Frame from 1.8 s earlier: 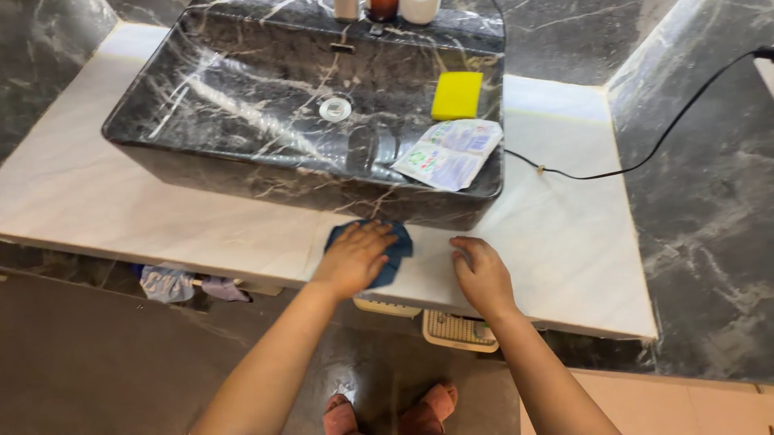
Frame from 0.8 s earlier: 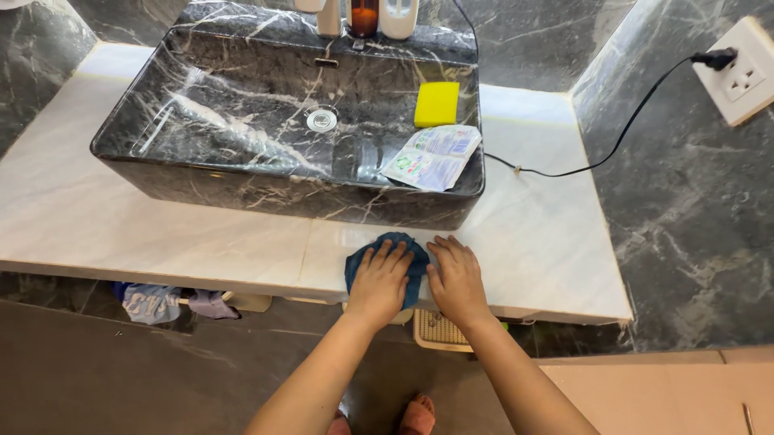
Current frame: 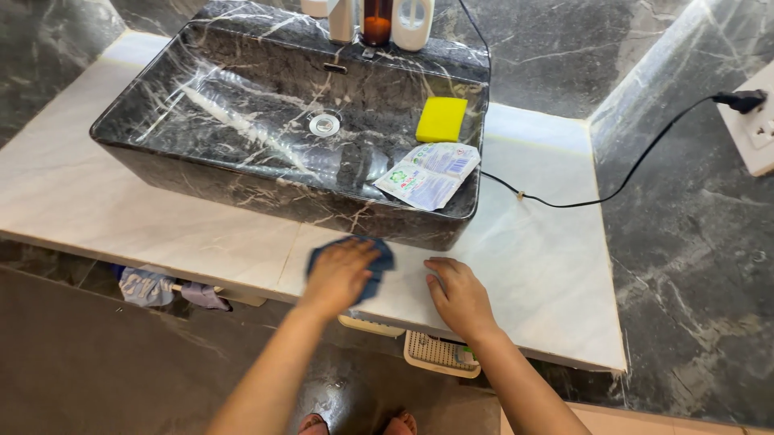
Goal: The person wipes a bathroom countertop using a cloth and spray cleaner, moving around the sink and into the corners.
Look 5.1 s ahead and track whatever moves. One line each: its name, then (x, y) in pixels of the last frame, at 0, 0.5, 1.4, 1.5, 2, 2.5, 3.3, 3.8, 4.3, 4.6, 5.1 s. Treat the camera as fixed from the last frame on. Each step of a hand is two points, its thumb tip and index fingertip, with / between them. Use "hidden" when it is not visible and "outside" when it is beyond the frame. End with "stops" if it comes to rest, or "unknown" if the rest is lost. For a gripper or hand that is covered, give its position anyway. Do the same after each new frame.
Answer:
blue cleaning cloth: (352, 267) (277, 253) (167, 226) (147, 223) (182, 228) (113, 205) (102, 190) (85, 150) (98, 175) (80, 176) (92, 191)
left hand: (367, 273)/(374, 252) (300, 246)/(291, 224) (188, 227)/(191, 204) (173, 222)/(175, 200) (204, 232)/(202, 205) (139, 209)/(142, 187) (130, 195)/(130, 171) (107, 151)/(109, 133) (118, 181)/(121, 157) (105, 179)/(107, 158) (114, 192)/(111, 170)
right hand: (431, 276)/(428, 264) (383, 272)/(378, 257) (264, 254)/(261, 229) (260, 254)/(258, 229) (218, 250)/(216, 221) (187, 227)/(179, 200) (95, 159)/(86, 118) (106, 142)/(94, 112) (96, 144)/(84, 115) stops

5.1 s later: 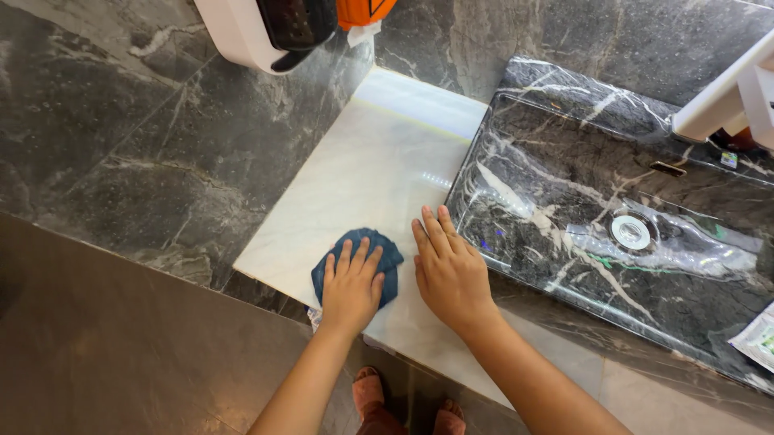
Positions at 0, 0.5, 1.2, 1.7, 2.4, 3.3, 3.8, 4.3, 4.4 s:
blue cleaning cloth: (358, 268) (293, 230) (316, 196) (330, 246) (325, 198) (327, 197) (352, 157) (407, 189) (399, 200)
left hand: (379, 273)/(376, 246) (316, 228)/(309, 205) (334, 197)/(330, 175) (352, 256)/(352, 228) (348, 201)/(343, 180) (349, 203)/(347, 179) (374, 158)/(370, 138) (427, 201)/(434, 177) (420, 215)/(429, 191)
right hand: (420, 255)/(417, 220) (420, 253)/(417, 220) (418, 248)/(416, 218) (414, 219)/(431, 185) (407, 220)/(433, 183) (404, 216)/(440, 176) stops

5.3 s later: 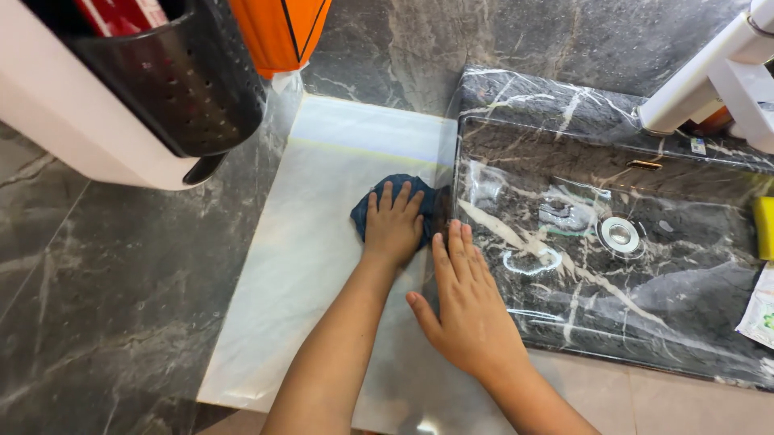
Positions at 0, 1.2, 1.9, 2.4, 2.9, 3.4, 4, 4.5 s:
blue cleaning cloth: (393, 211) (368, 221) (337, 272) (346, 242) (274, 301) (343, 273) (322, 208) (388, 179)
left hand: (421, 218)/(420, 193) (391, 224)/(387, 197) (366, 275)/(354, 245) (372, 242)/(364, 216) (299, 293)/(281, 266) (371, 271)/(355, 242) (348, 205)/(335, 179) (413, 181)/(403, 156)
right hand: (413, 295)/(443, 236) (414, 298)/(445, 239) (417, 296)/(449, 240) (424, 298)/(453, 236) (418, 300)/(450, 236) (418, 306)/(444, 234) (406, 213)/(442, 163) (408, 207)/(425, 162)

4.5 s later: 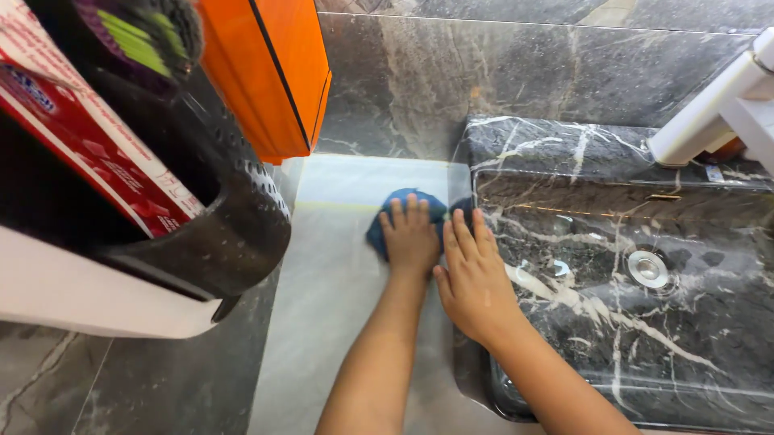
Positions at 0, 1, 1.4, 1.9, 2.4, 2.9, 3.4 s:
blue cleaning cloth: (408, 226) (405, 198) (347, 223) (320, 292) (325, 380) (424, 394) (437, 423)
left hand: (433, 226)/(420, 201) (428, 197)/(419, 173) (372, 223)/(364, 199) (342, 287)/(328, 261) (350, 370)/(333, 344) (452, 390)/(442, 355) (460, 420)/(464, 394)
right hand: (439, 270)/(452, 222) (442, 261)/(460, 217) (444, 263)/(462, 218) (446, 263)/(462, 218) (456, 285)/(471, 237) (515, 396)/(519, 333) (574, 403)/(577, 338)

